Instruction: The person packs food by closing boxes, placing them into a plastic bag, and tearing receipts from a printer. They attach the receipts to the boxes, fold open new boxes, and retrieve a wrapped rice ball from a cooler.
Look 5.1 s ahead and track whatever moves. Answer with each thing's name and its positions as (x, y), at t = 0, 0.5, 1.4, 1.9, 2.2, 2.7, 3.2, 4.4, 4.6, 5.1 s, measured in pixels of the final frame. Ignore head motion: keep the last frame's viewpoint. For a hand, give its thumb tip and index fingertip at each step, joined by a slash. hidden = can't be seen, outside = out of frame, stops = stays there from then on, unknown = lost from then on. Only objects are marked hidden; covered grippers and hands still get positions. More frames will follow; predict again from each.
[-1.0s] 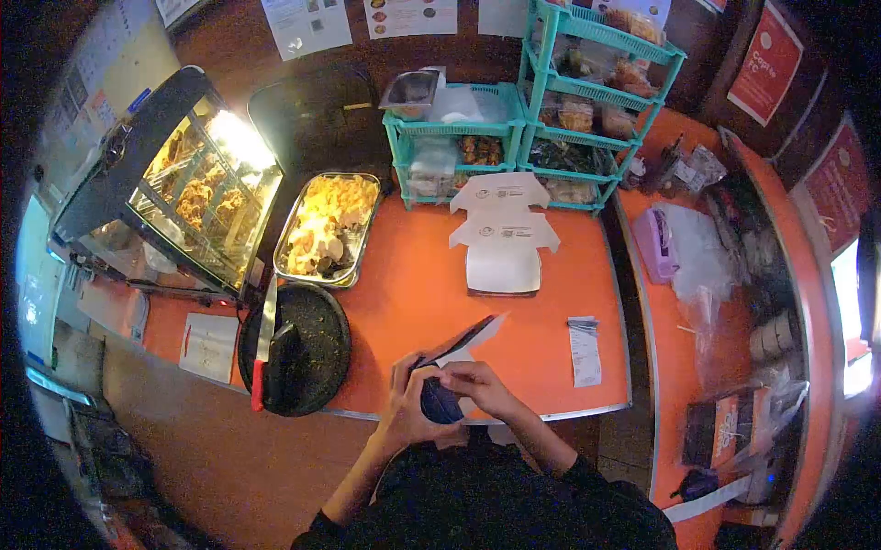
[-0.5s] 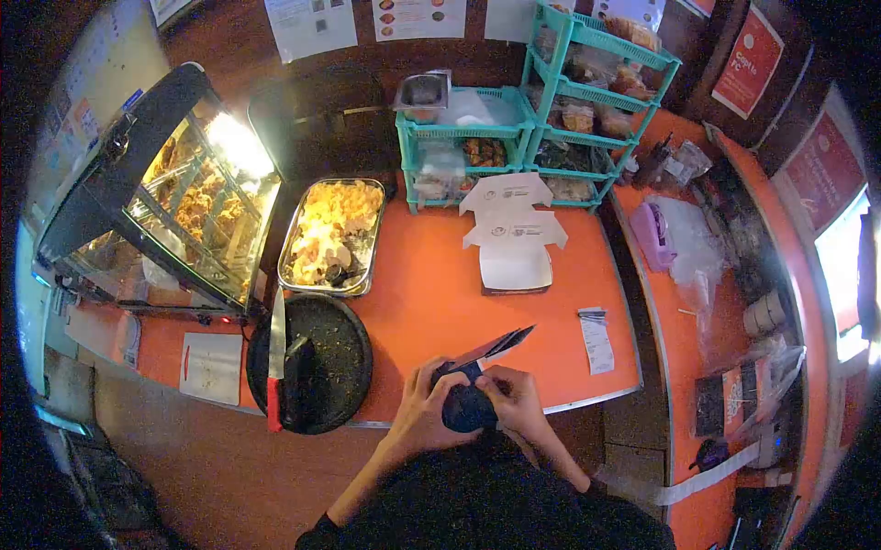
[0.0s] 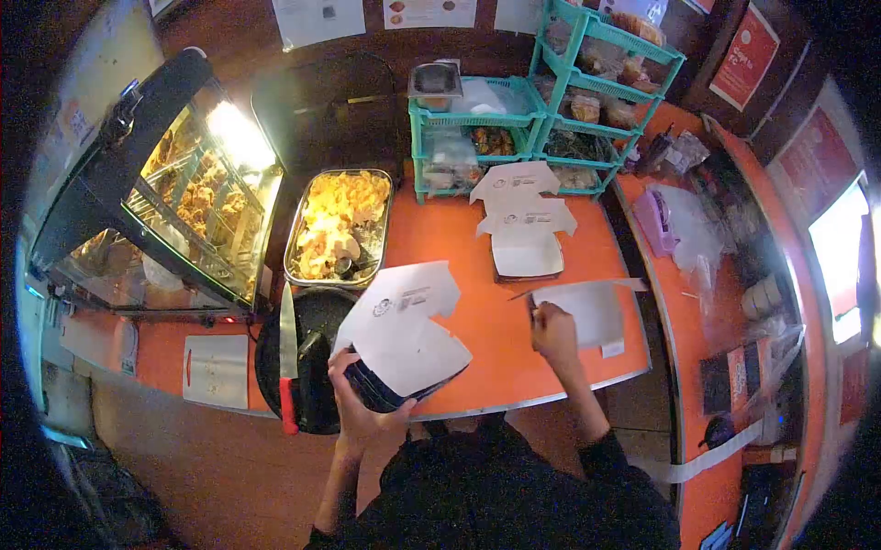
blue and white takeaway box: (402, 346) (401, 368) (532, 437) (561, 478) (548, 477) (494, 423) (555, 391) (494, 404) hidden hidden
blue and white takeaway box: (580, 313) (536, 289) (533, 282) (533, 282) (533, 282) (533, 282) (533, 282) (533, 282) hidden hidden
blue and white takeaway box: hidden hidden (638, 442) (626, 467) (600, 385) (544, 334) (540, 330) (540, 330) hidden hidden
left hand: (418, 405)/(370, 364) (416, 425)/(364, 402) (482, 432)/(490, 424) (496, 486)/(512, 472) (518, 511)/(477, 491) (471, 466)/(439, 436) (531, 432)/(524, 388) (221, 462)/(224, 446) (190, 437)/(191, 424) (128, 443)/(133, 441)
right hand: (540, 315)/(543, 318) (504, 303)/(509, 297) (667, 455)/(662, 442) (633, 460)/(633, 455) (559, 392)/(561, 388) (532, 337)/(533, 333) (608, 380)/(586, 376) (489, 356)/(506, 349) (166, 333)/(178, 328) (66, 376)/(69, 378)

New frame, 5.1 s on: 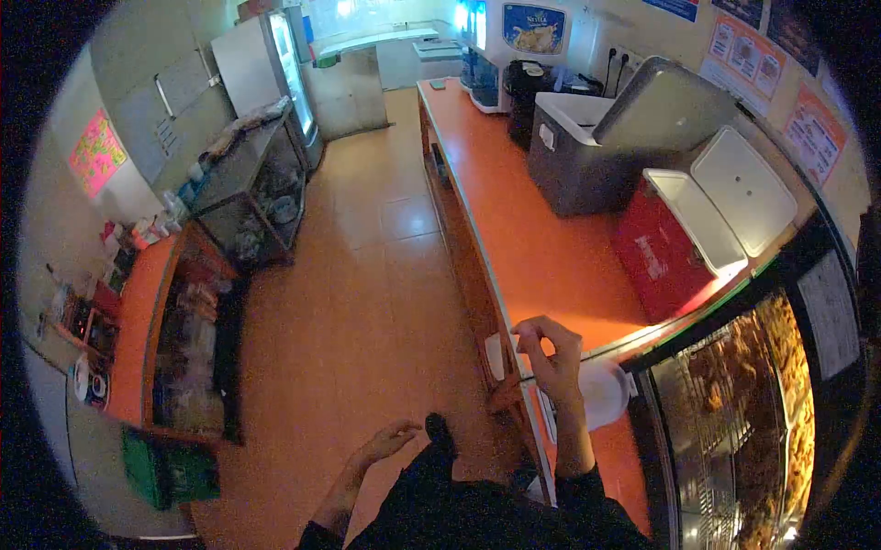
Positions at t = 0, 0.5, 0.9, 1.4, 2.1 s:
left hand: (416, 432)/(420, 427) (484, 202)/(492, 207) (503, 114)/(510, 124) (517, 83)/(520, 90) (549, 71)/(560, 77)
right hand: (526, 326)/(520, 331) (570, 187)/(567, 190) (588, 93)/(590, 97) (571, 168)/(574, 163) (574, 108)/(588, 116)

